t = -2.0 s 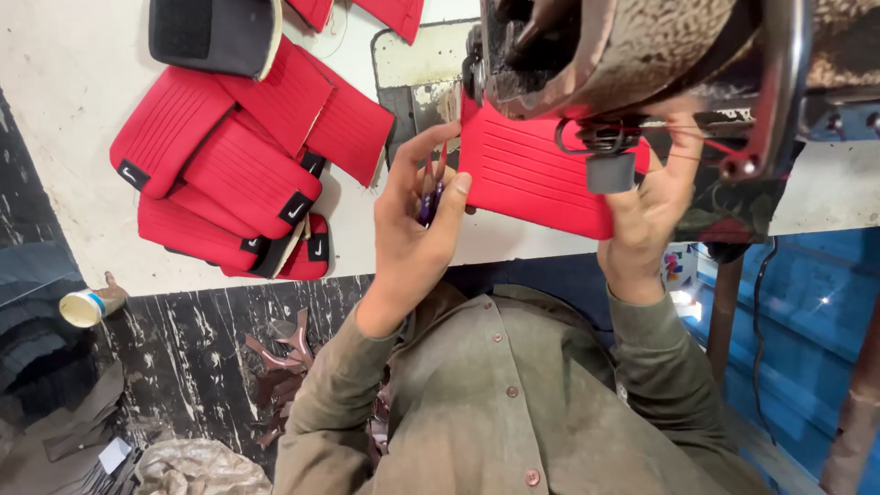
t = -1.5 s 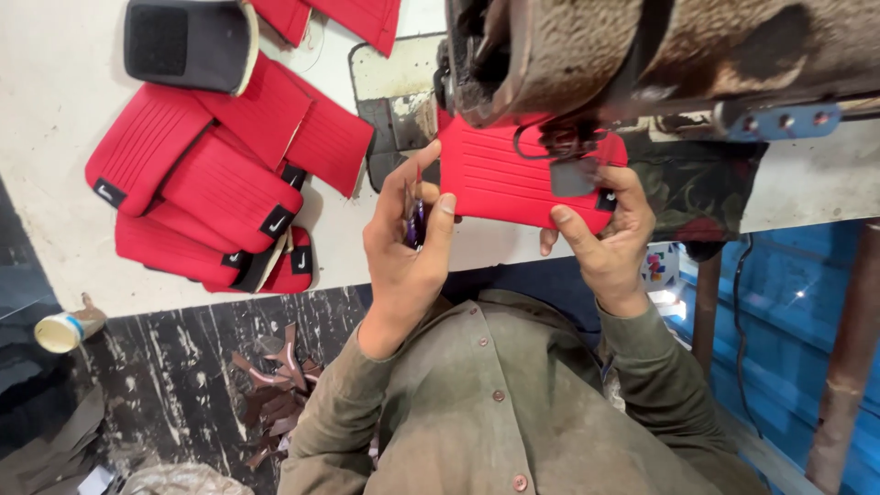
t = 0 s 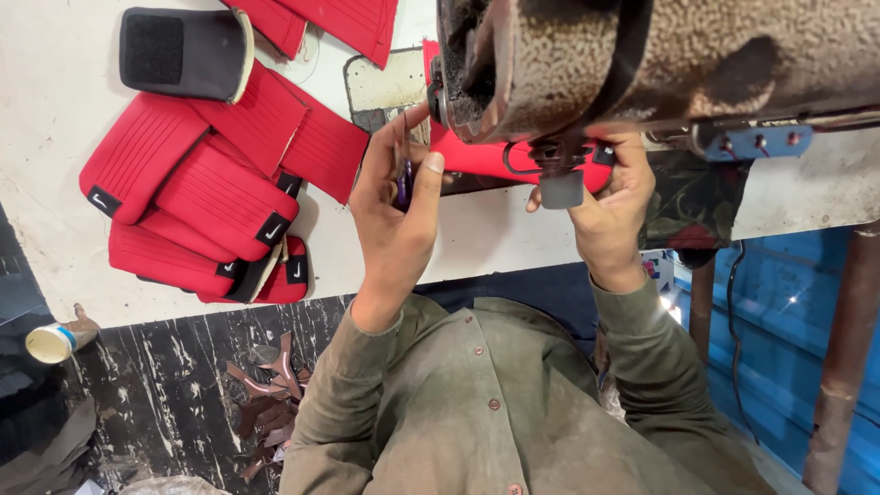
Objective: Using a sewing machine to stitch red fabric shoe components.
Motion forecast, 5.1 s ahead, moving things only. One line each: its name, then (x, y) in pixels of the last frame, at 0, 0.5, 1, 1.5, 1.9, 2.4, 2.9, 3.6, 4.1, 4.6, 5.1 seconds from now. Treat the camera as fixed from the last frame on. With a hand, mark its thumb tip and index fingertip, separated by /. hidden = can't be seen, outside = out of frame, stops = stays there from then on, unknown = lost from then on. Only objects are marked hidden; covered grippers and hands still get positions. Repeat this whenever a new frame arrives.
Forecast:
red ribbed fabric shoe upper: (512, 155) (517, 141) (427, 18) (422, 25) (393, 57) (382, 67) (384, 62) (385, 60) (371, 85) (370, 155) (366, 131)
purple-handled thread snips: (404, 176) (402, 128) (399, 110) (393, 112) (362, 140) (384, 172) (377, 153) (377, 145) (298, 158) (373, 229) (372, 202)
left hand: (436, 159)/(419, 109) (431, 119)/(421, 72) (421, 107)/(417, 60) (421, 92)/(406, 46) (417, 121)/(402, 80) (422, 136)/(409, 122) (415, 118)/(401, 97) (419, 113)/(408, 92) (341, 127)/(326, 94) (420, 205)/(400, 171) (418, 178)/(401, 142)
right hand: (556, 171)/(584, 131) (560, 137)/(559, 123) (546, 133)/(559, 89) (532, 130)/(555, 64) (504, 158)/(533, 125) (485, 176)/(464, 139) (489, 177)/(466, 133) (491, 178)/(464, 126) (496, 175)/(478, 142) stops

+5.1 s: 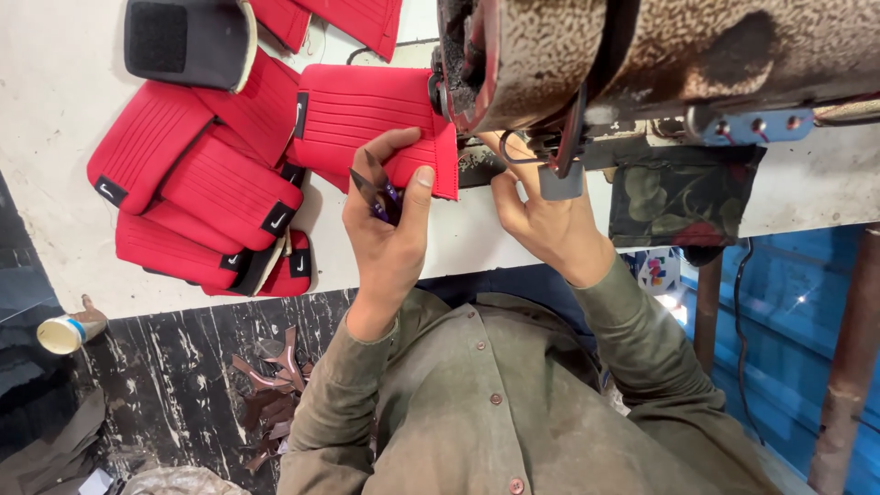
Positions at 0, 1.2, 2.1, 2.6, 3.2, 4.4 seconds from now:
red ribbed fabric shoe upper: (375, 124) (391, 101) (388, 78) (377, 68) (375, 64) (503, 199)
purple-handled thread snips: (381, 195) (392, 167) (388, 132) (387, 122) (391, 119) (401, 165)
left hand: (428, 172)/(410, 136) (443, 146)/(422, 108) (437, 109)/(424, 73) (431, 97)/(420, 74) (430, 90)/(415, 67) (453, 150)/(444, 108)
right hand: (508, 174)/(484, 133) (519, 176)/(508, 141) (517, 176)/(488, 136) (510, 180)/(513, 137) (531, 181)/(522, 155) (522, 190)/(539, 154)

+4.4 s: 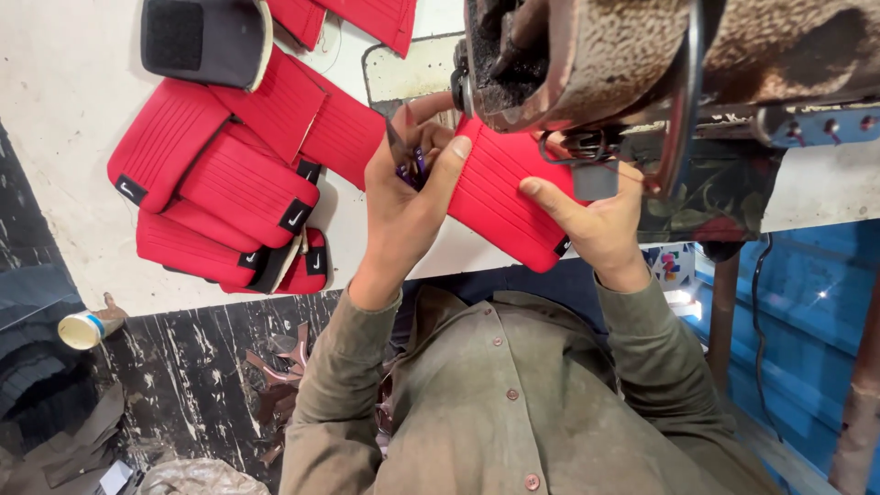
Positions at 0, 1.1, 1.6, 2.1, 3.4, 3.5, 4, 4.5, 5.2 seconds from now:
red ribbed fabric shoe upper: (512, 193) (522, 185) (530, 179) (528, 169) (531, 145) (532, 142) (536, 139) (443, 5) (436, 0)
purple-handled thread snips: (408, 158) (415, 175) (417, 185) (408, 198) (405, 150) (403, 142) (402, 118) (394, 109) (396, 68)
left hand: (460, 143)/(452, 99) (454, 154)/(445, 126) (454, 163)/(450, 133) (445, 186)/(439, 142) (444, 140)/(435, 98) (443, 135)/(435, 91) (444, 109)/(438, 68) (442, 95)/(435, 63) (431, 68)/(406, 17)
right hand: (531, 184)/(548, 147) (540, 164)/(567, 161) (553, 144)/(559, 128) (561, 201)/(614, 141) (569, 160)/(610, 109) (570, 160)/(609, 109) (577, 141)/(617, 97) (578, 121)/(583, 84) (563, 83)/(560, 39)

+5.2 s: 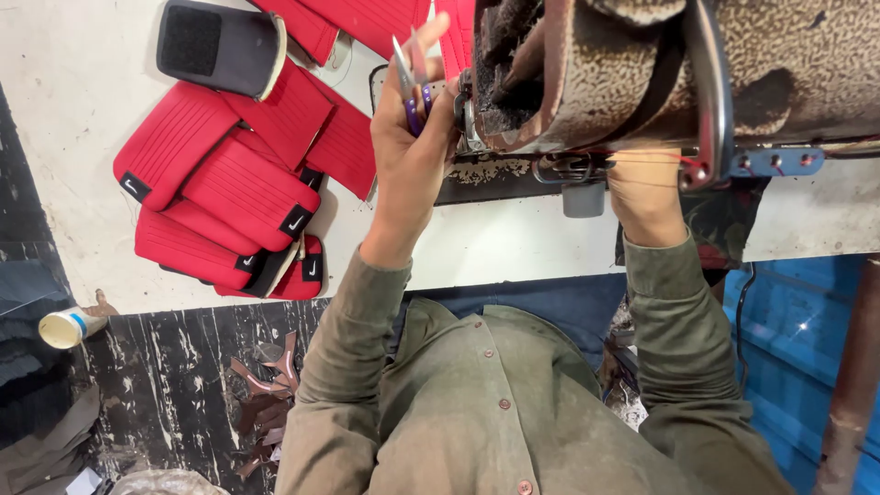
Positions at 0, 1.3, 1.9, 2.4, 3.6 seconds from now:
red ribbed fabric shoe upper: (457, 34) (421, 64) (397, 151) (397, 149) (404, 152)
purple-handled thread snips: (415, 92) (396, 158) (394, 220) stops
left hand: (448, 93)/(427, 47) (444, 122)/(422, 106) (445, 207)/(441, 188) (436, 199)/(437, 180) (438, 197)/(429, 168)
right hand: (568, 113)/(567, 75) (509, 182)/(493, 137) (512, 183)/(497, 138) (517, 186)/(494, 140) (483, 203)/(470, 213)

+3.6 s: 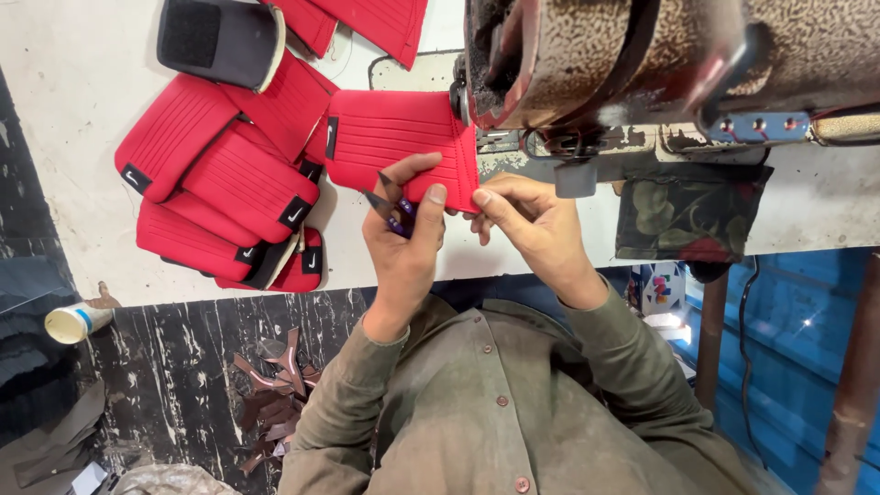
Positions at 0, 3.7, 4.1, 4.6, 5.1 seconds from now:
red ribbed fabric shoe upper: (403, 143) (386, 63) (429, 72) stops
red fabric shoe upper with black backing: (220, 41) (220, 41) (212, 85) (375, 270) (397, 180)
purple-handled thread snips: (395, 212) (361, 51) (253, 112) (365, 291) (403, 228)
left hand: (438, 189)/(428, 159) (383, 30)/(378, 38) (264, 110)/(228, 82) (378, 269)/(389, 236) (449, 199)/(423, 164)

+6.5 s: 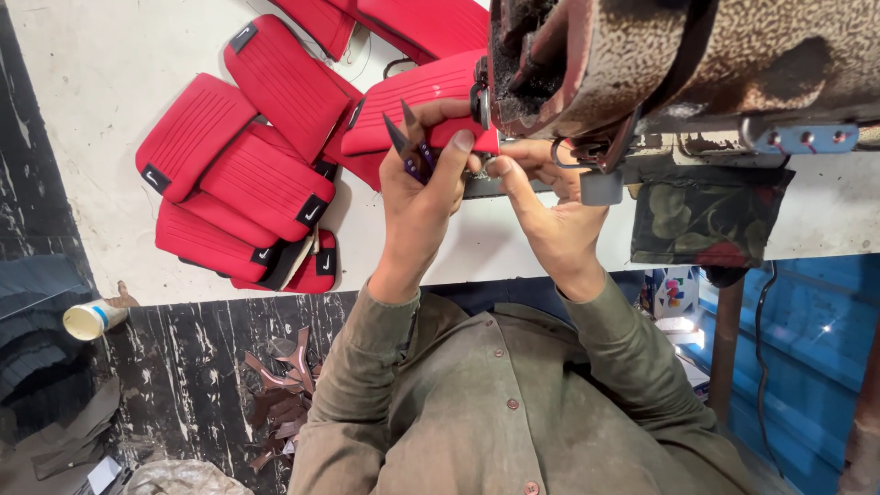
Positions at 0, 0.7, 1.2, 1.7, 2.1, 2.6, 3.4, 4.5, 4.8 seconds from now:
red fabric shoe upper with black backing: (419, 107) (458, 259) (464, 305) (474, 290) (487, 302) (487, 302) (485, 299) (491, 300) (477, 313)
purple-handled thread snips: (414, 148) (390, 252) (391, 251) (397, 262) (400, 258) (405, 248) (415, 248) (392, 258) (420, 267)
left hand: (462, 137)/(464, 109) (419, 234)/(448, 225) (449, 248)/(455, 243) (450, 243)/(448, 243) (451, 244)/(465, 232) (459, 247)/(456, 249) (479, 247)/(473, 245) (451, 249)/(458, 240) (467, 246)/(457, 247)
right hand: (502, 163)/(508, 145) (471, 233)/(464, 215) (492, 247)/(483, 237) (469, 272)/(467, 252) (487, 257)/(482, 236) (478, 267)/(473, 244) (490, 262)/(484, 234) (487, 254)/(481, 235) (482, 259)/(478, 241)

